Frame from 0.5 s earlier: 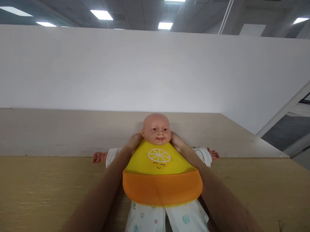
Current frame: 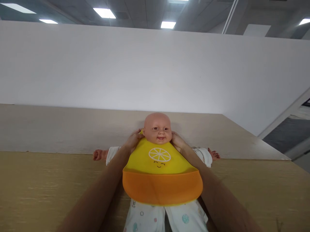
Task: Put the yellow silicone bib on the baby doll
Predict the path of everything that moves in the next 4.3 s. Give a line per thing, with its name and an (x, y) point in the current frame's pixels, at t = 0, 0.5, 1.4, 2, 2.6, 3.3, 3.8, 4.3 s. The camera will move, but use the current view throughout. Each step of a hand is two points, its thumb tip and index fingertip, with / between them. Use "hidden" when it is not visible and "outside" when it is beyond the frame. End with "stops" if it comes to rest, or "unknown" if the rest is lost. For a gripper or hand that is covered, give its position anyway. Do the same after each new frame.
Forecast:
left hand: (147, 138)/(147, 129) (145, 137)/(137, 122) (144, 136)/(141, 123) (143, 131)/(143, 128) (142, 129)/(140, 131) (143, 128)/(141, 128) (145, 131)/(142, 128) (144, 129)/(144, 130)

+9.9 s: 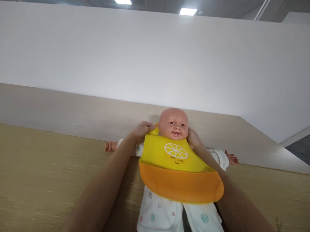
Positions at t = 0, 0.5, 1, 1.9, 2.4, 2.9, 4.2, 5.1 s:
yellow silicone bib with orange pocket: (177, 162) (177, 162) (176, 162) (175, 161) (172, 161) (171, 158) (173, 152) (173, 152)
baby doll in white pajamas: (178, 169) (178, 170) (177, 169) (176, 171) (174, 171) (170, 174) stops
left hand: (160, 127)/(155, 131) (158, 125)/(156, 128) (157, 126)/(162, 124) (157, 126)/(160, 124) (155, 130)/(159, 132) (156, 131)/(158, 133) (152, 139)/(157, 133) (153, 145)/(155, 133)
right hand: (180, 130)/(178, 127) (181, 129)/(178, 127) (181, 130)/(179, 127) (183, 130)/(178, 128) (183, 133)/(178, 132) (182, 133)/(178, 133) (201, 146)/(195, 136) (203, 147)/(195, 134)

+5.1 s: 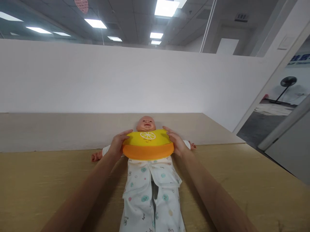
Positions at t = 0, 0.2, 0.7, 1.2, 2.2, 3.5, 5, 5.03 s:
left hand: (131, 138)/(133, 131) (130, 138)/(133, 131) (131, 137)/(133, 132) (132, 137)/(134, 132) (131, 137)/(133, 135) (133, 138)/(134, 139) unknown

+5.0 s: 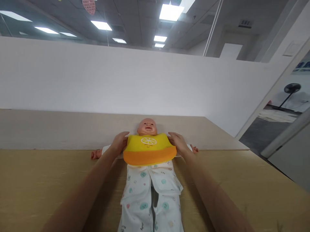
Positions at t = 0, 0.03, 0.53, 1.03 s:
yellow silicone bib with orange pocket: (149, 148) (149, 148) (150, 151) (151, 161)
right hand: (170, 134)/(167, 135) (169, 133)/(166, 134) (163, 129)/(157, 132) (167, 134)/(159, 133)

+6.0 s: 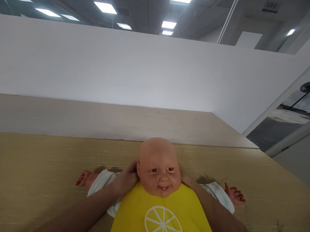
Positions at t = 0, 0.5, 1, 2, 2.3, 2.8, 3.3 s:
left hand: (146, 179)/(152, 169) (148, 169)/(148, 153) (146, 164)/(148, 153) (146, 167)/(150, 158) (146, 167)/(150, 157) (146, 168)/(151, 159) (141, 157)/(137, 149)

